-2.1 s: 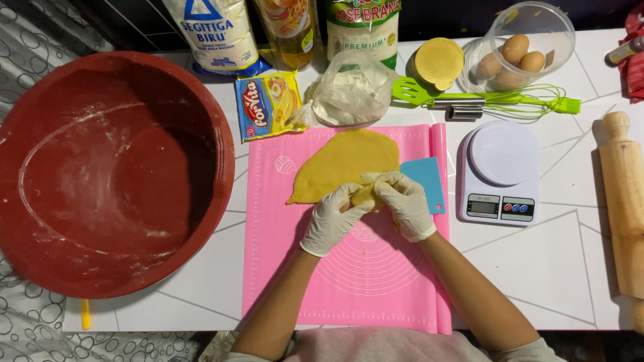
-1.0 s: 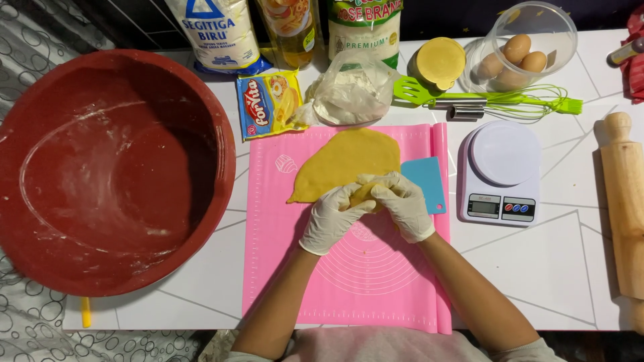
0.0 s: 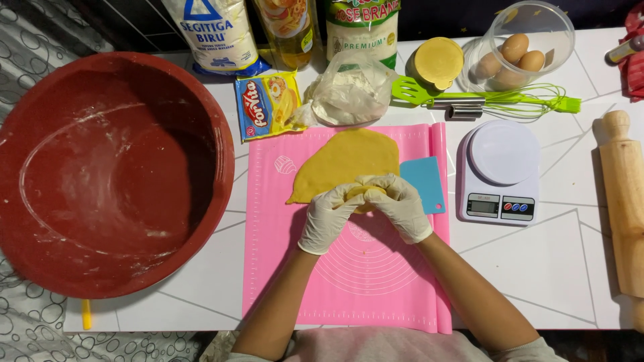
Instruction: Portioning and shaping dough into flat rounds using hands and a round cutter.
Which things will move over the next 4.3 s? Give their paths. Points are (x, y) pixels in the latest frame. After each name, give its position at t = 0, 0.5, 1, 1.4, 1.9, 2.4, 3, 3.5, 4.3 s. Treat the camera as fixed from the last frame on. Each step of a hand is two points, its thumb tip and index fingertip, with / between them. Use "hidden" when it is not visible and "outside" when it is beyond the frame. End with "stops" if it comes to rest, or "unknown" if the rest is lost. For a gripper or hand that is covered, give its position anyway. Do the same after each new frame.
left hand: (369, 197)/(363, 187) (369, 205)/(363, 195) (369, 200)/(365, 201) (376, 202)/(370, 195) (371, 199)/(364, 190) (366, 200)/(357, 188) (374, 202)/(365, 194) (371, 204)/(364, 199) (366, 199)/(362, 200)
right hand: (359, 189)/(363, 181) (369, 189)/(372, 189) (368, 182)/(371, 192) (379, 179)/(379, 185) (368, 185)/(371, 186) (362, 182)/(367, 183) (367, 185)/(371, 187) (373, 183)/(375, 189) (367, 188)/(368, 190)

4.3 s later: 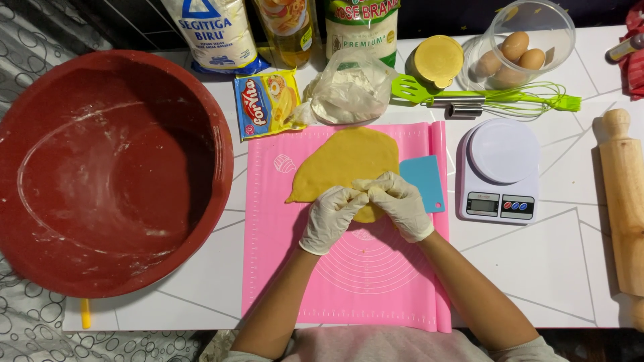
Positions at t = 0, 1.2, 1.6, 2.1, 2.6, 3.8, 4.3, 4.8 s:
small flat round of yellow dough: (367, 206) (363, 190) (365, 190) (366, 191) (362, 196) (366, 193) stops
left hand: (365, 198)/(361, 199) (364, 194)/(356, 189) (367, 199)/(359, 191) (369, 200)/(357, 184) (363, 197)/(355, 187) (377, 201)/(367, 184) (372, 193)/(365, 178) (368, 198)/(363, 179)
right hand: (365, 187)/(367, 189) (360, 188)/(363, 176) (363, 184)/(366, 176) (364, 181)/(367, 176) (372, 180)/(372, 188) (368, 177)/(370, 180) (368, 175)/(373, 176) (370, 174)/(374, 171)

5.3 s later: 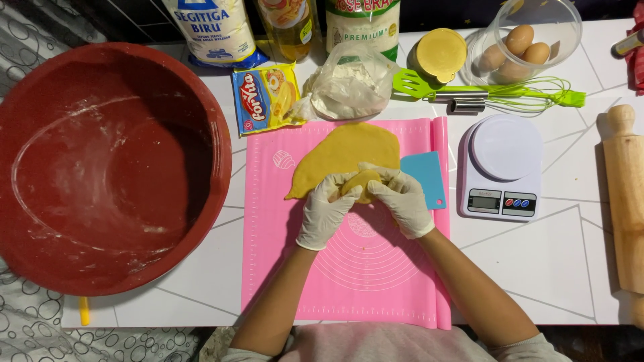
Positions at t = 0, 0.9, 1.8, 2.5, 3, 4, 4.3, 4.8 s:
small flat round of yellow dough: (361, 186) (361, 187) (369, 199) (367, 199) (361, 194) (368, 187) (368, 191) (365, 197)
left hand: (361, 190)/(352, 173) (364, 192)/(355, 179) (372, 198)/(363, 190) (372, 195)/(366, 185) (354, 185)/(351, 181) (365, 195)/(355, 185) (367, 191)/(359, 181) (359, 184)/(357, 187)
right hand: (359, 180)/(363, 166) (363, 178)/(364, 167) (363, 180)/(366, 182) (371, 178)/(373, 187) (360, 183)/(362, 172) (358, 186)/(364, 175) (358, 189)/(365, 181) (355, 180)/(359, 175)

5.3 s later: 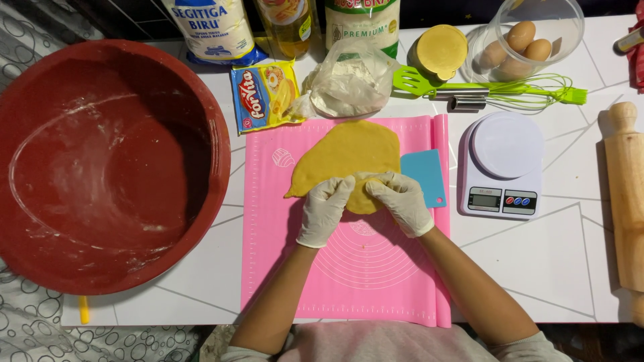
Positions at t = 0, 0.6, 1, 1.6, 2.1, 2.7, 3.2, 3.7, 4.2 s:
left hand: (350, 185)/(352, 195) (360, 181)/(357, 176) (365, 187)/(357, 171) (355, 178)/(355, 172) (365, 186)/(356, 175) (370, 189)/(359, 181) (372, 196)/(364, 189) (362, 184)/(359, 189) (359, 181)/(359, 180)
right hand: (354, 179)/(356, 176) (361, 175)/(361, 158) (361, 164)/(362, 156) (355, 188)/(364, 168) (349, 183)/(357, 170) (368, 179)/(368, 180) (363, 176)/(363, 178) (360, 174)/(363, 178) (366, 174)/(368, 175)

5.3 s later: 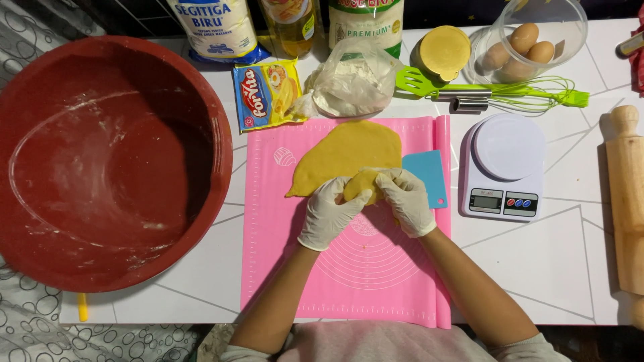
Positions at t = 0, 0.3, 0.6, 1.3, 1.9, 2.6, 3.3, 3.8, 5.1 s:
small flat round of yellow dough: (362, 187) (363, 190) (364, 194) (369, 203) (369, 198) (366, 191) (359, 187) (358, 182) (363, 202)
left hand: (368, 198)/(356, 186) (363, 194)/(357, 187) (371, 196)/(363, 188) (371, 205)/(366, 199) (373, 201)/(367, 195) (360, 193)/(354, 194) (355, 188)/(348, 182) (360, 182)/(350, 171) (358, 187)/(353, 199)
right hand: (367, 171)/(369, 174) (361, 171)/(364, 176) (374, 179)/(376, 186) (359, 186)/(360, 184) (369, 184)/(368, 176) (362, 180)/(363, 175) (352, 187)/(359, 182) (352, 181)/(357, 167) (354, 184)/(359, 184)

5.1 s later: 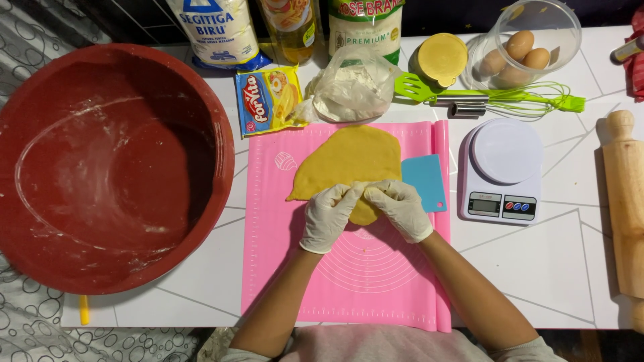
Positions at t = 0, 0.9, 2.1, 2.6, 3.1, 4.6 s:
small flat round of yellow dough: (363, 205) (363, 193) (363, 192) (366, 201) (363, 192) (366, 179)
left hand: (358, 191)/(353, 202) (357, 187)/(352, 196) (357, 185)/(352, 191) (360, 190)/(349, 206) (352, 185)/(349, 199) (336, 183)/(339, 174)
right hand: (354, 187)/(359, 187) (352, 185)/(360, 176) (354, 189)/(362, 185) (367, 186)/(373, 192) (360, 182)/(368, 179) (433, 88)/(450, 84)

